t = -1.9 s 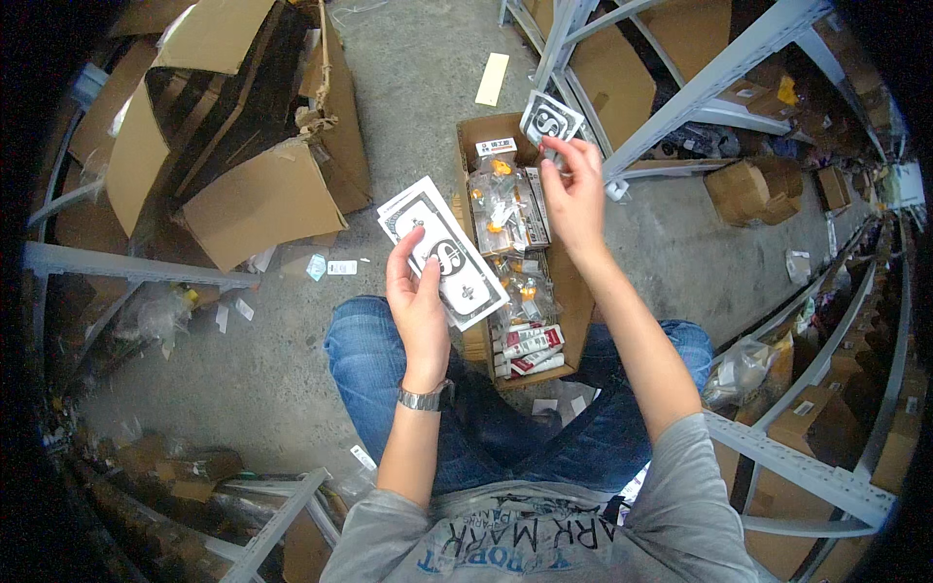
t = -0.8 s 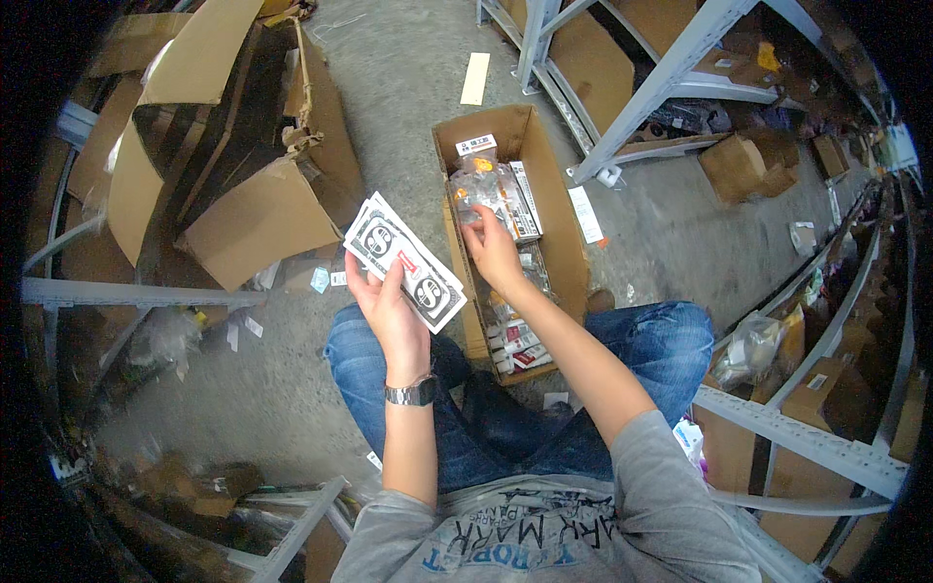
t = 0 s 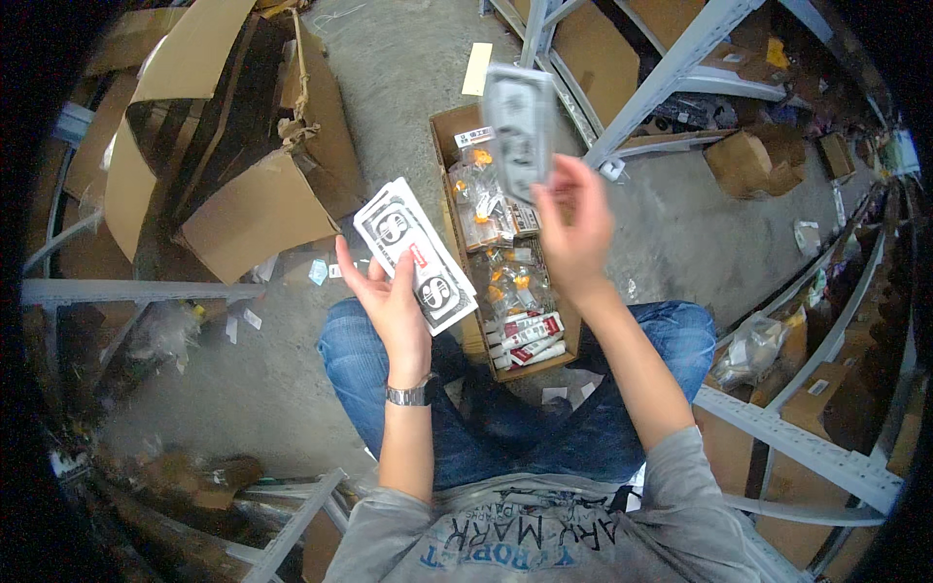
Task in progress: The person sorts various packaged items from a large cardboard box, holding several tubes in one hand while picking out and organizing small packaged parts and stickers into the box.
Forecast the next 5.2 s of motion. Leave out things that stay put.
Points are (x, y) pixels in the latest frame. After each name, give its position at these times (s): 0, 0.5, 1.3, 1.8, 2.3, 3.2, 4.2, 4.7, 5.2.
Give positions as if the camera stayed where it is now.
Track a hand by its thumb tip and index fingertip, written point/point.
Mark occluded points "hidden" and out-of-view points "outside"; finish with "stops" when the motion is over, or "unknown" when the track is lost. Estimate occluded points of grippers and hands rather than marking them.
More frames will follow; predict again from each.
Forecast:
stack of play dollar bills: (414, 257) (446, 251) (455, 254) (467, 247) (494, 242) (379, 266) (394, 267) (398, 268) (410, 264)
play dollar bill: (414, 259) (451, 253) (459, 256) hidden hidden hidden hidden hidden hidden
play dollar bill: (519, 131) (541, 194) (529, 254) (464, 241) (493, 238) hidden hidden hidden hidden
clear packet with orange parts: (483, 201) (483, 201) (483, 201) (483, 201) (483, 201) (485, 190) (489, 185) (500, 180) (514, 278)
left hand: (407, 255)/(345, 238) (441, 249)/(431, 235) (442, 249)/(451, 228) (459, 259)/(454, 234) (439, 249)/(430, 236) (368, 253)/(386, 227) (379, 257)/(395, 229) (384, 259)/(400, 228) (397, 256)/(415, 227)
right hand: (540, 190)/(555, 164) (558, 235)/(558, 216) (564, 257)/(564, 259) (524, 260)/(529, 225) (556, 237)/(560, 214) (489, 213)/(520, 185) (500, 212)/(514, 193) (513, 195)/(530, 180) (531, 309)/(522, 295)

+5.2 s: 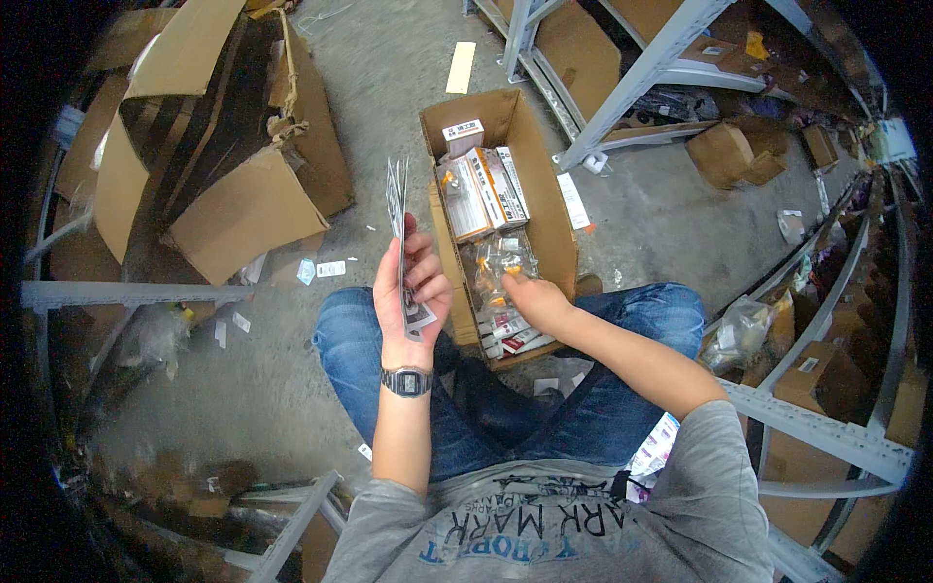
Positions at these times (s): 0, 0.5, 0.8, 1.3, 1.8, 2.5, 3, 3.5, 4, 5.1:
stack of play dollar bills: (404, 251) (399, 251) (395, 255) (395, 252) (401, 252) (422, 243) (446, 251) (448, 253) (449, 249) (451, 246)
clear bag of white balls: hidden hidden hidden hidden hidden (492, 191) (492, 191) (488, 190) (491, 184) (493, 158)
clear packet with orange parts: (452, 178) (456, 173) (470, 174) (497, 269) (505, 275) stops
left hand: (391, 244)/(408, 215) (388, 244)/(406, 215) (380, 248)/(401, 218) (382, 244)/(397, 218) (388, 249)/(407, 221) (422, 242)/(421, 226) (447, 248)/(447, 234) (447, 248)/(447, 237) (448, 245)/(450, 233) (453, 242)/(453, 229)
right hand: (520, 299)/(511, 285) (459, 182)/(473, 166) (480, 189)/(492, 181) (524, 306)/(530, 290) (487, 217)/(509, 197) (477, 250)/(493, 209) (494, 229)/(485, 206) (504, 204)/(503, 199) (503, 192)/(502, 187) (507, 169)/(505, 166)

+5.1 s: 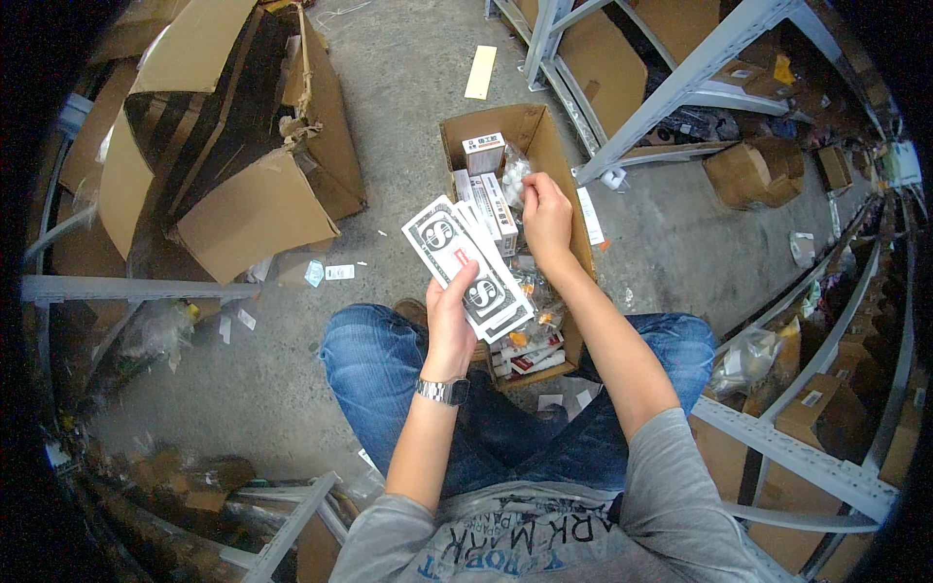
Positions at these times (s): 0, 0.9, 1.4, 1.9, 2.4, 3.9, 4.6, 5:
stack of play dollar bills: (468, 268) (440, 267) (459, 259) (488, 272) (433, 269) (451, 268) (459, 267) (465, 271)
clear bag of white balls: (515, 176) (574, 184) (560, 193) (495, 235) (391, 250) (408, 245) (416, 244) (421, 249)
small white carton with black print: (484, 152) (484, 152) (484, 152) (484, 152) (484, 152) (482, 165) (529, 189) (526, 205)
left hand: (471, 265)/(471, 250) (438, 267)/(433, 248) (453, 261)/(457, 241) (466, 269)/(477, 239) (362, 272)/(389, 241) (382, 269)/(405, 240) (390, 263)/(411, 237) (393, 266)/(414, 239)
right hand: (529, 188)/(527, 185) (643, 182)/(646, 174) (628, 183)/(631, 175) (557, 211)/(554, 196) (558, 209)/(557, 185) (497, 162)/(493, 153) (522, 153)/(533, 145) (516, 156)/(524, 156)

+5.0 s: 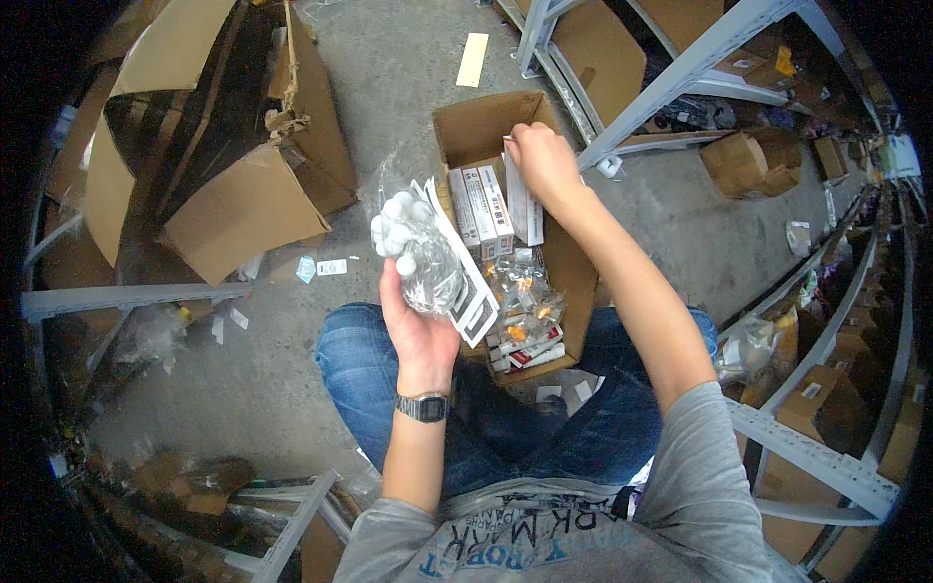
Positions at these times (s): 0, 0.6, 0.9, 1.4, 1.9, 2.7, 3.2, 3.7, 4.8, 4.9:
clear bag of white balls: (414, 243) (405, 242) (400, 241) (392, 239) (399, 237) (401, 242) (407, 239) (404, 241) (397, 240) (396, 241)
small white carton with black print: (523, 194) (507, 186) (506, 180) (511, 181) (511, 181) (511, 181) (511, 181) (511, 181) (506, 169) (504, 170)
bunch of white printed cartons: (481, 208) (481, 208) (481, 208) (479, 207) (476, 194) (478, 188) (484, 183) (476, 184) stops
right hand: (512, 143)/(521, 142) (514, 206)/(519, 179) (508, 207)/(508, 186) (488, 215)/(503, 193) (480, 220)/(496, 182) (463, 231)/(471, 212) (470, 238)/(476, 212) (471, 232)/(468, 218) (513, 212)/(508, 199) (514, 211)/(509, 200)

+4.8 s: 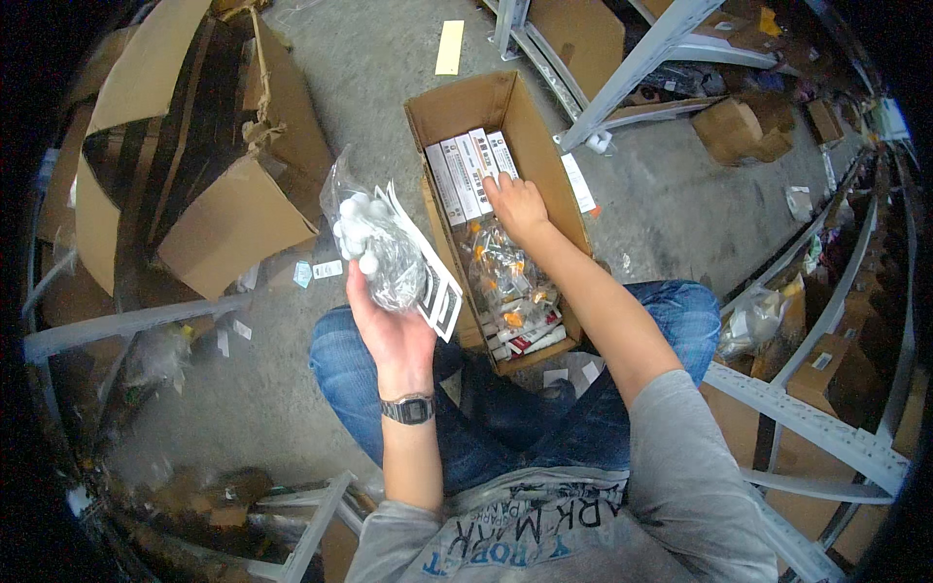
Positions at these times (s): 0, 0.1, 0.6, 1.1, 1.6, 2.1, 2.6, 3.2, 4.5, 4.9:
stack of play dollar bills: (427, 261) (426, 262) (428, 262) (430, 263) (428, 263) (424, 266) (428, 265) (401, 272) (405, 268) (416, 259)
clear bag of white balls: (375, 240) (374, 242) (376, 242) (378, 242) (377, 242) (370, 247) (374, 245) (349, 249) (355, 245) (364, 240)
right hand: (498, 198)/(492, 186) (499, 197)/(493, 186) (498, 252)/(495, 242) (482, 252)/(487, 247) (495, 231)/(503, 230) (494, 246)/(499, 233) (497, 244)/(497, 230) (466, 258)/(465, 252) (467, 263)/(468, 257) (490, 269)/(489, 247)

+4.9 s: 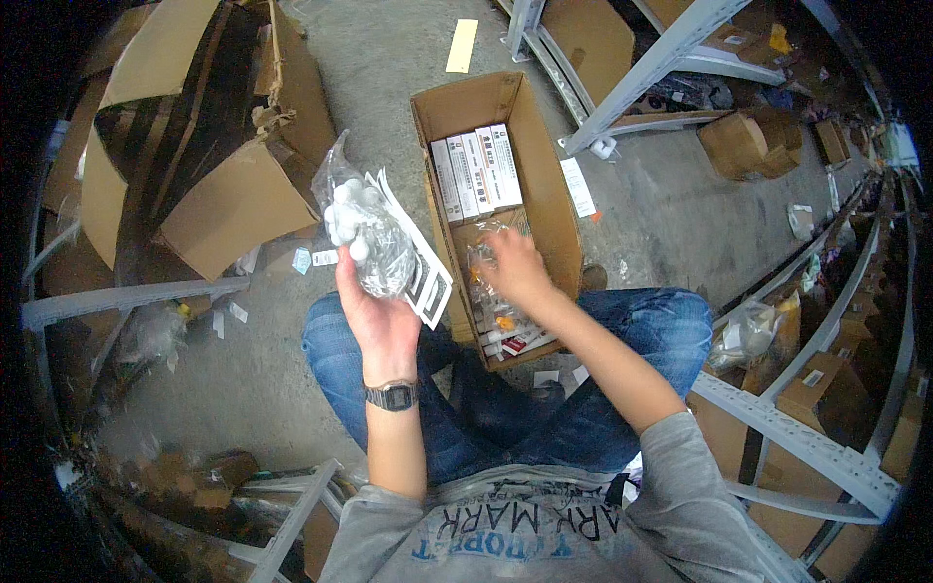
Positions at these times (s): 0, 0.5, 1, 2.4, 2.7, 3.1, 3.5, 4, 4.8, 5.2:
stack of play dollar bills: (417, 248) (436, 244) (439, 244) (439, 248) (431, 250) (431, 251) (448, 248) (465, 248) (395, 245) (401, 248)
clear bag of white balls: (367, 226) (385, 218) (388, 219) (384, 218) (376, 222) (381, 222) (400, 228) (485, 207) (470, 161) (458, 168)
clear packet with orange parts: (493, 249) (503, 280) (501, 253) (497, 250) (497, 250) (486, 241) (497, 234) (494, 241) (487, 257) (487, 257)
left hand: (340, 251)/(359, 221) (358, 240)/(378, 211) (359, 241)/(380, 211) (358, 241)/(380, 211) (353, 243)/(375, 215) (354, 244)/(377, 216) (376, 240)/(398, 215) (478, 250)/(468, 225) (403, 250)/(331, 231) (389, 255)/(368, 223)
right hand: (489, 264)/(490, 242) (480, 252)/(478, 212) (499, 282)/(493, 248) (513, 321)/(506, 297) (521, 293)/(528, 284) (491, 260)/(494, 224) (476, 276)/(478, 241) (498, 250)/(513, 215) (469, 172)/(504, 148) (484, 186)/(497, 157)

